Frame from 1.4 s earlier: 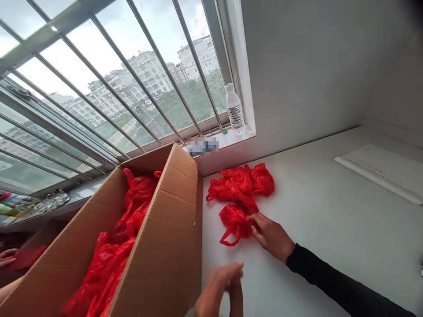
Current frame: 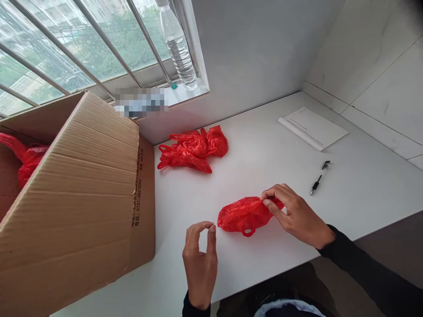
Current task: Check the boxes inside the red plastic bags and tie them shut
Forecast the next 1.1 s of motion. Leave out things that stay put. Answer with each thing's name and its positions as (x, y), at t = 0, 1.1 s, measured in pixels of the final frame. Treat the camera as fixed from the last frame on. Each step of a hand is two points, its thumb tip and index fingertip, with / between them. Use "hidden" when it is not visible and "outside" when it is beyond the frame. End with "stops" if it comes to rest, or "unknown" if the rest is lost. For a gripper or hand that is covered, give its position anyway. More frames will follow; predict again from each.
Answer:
left hand: (217, 228)/(218, 222) (224, 234)/(223, 224)
right hand: (264, 201)/(261, 205) (261, 210)/(258, 199)

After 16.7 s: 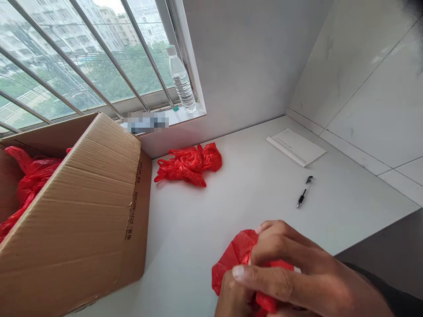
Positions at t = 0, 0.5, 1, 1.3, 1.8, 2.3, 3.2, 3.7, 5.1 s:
red plastic bag containing small boxes: (243, 262) (245, 266) (253, 266) (251, 257) (252, 266) (256, 270) (251, 260) (253, 256) (242, 249)
left hand: (270, 274)/(275, 290) (288, 286)/(259, 311) unknown
right hand: (264, 304)/(235, 278) (270, 273)/(272, 273) (274, 264)/(273, 266) (271, 308)/(262, 291) (254, 273)/(234, 252) (248, 255)/(244, 255) (250, 230)/(245, 229) (255, 220)/(253, 224) (269, 213)/(266, 216)

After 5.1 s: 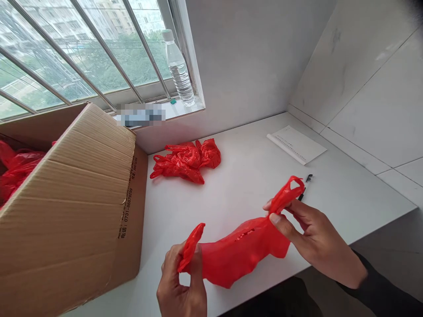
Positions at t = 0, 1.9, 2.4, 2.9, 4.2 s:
left hand: (199, 245)/(199, 236) (210, 259)/(215, 264) (205, 257)/(208, 290) (208, 256)/(210, 296) (208, 251)/(209, 294)
right hand: (271, 214)/(266, 216) (245, 223)/(250, 236) (251, 233)/(247, 234) (249, 243)/(241, 240) unknown

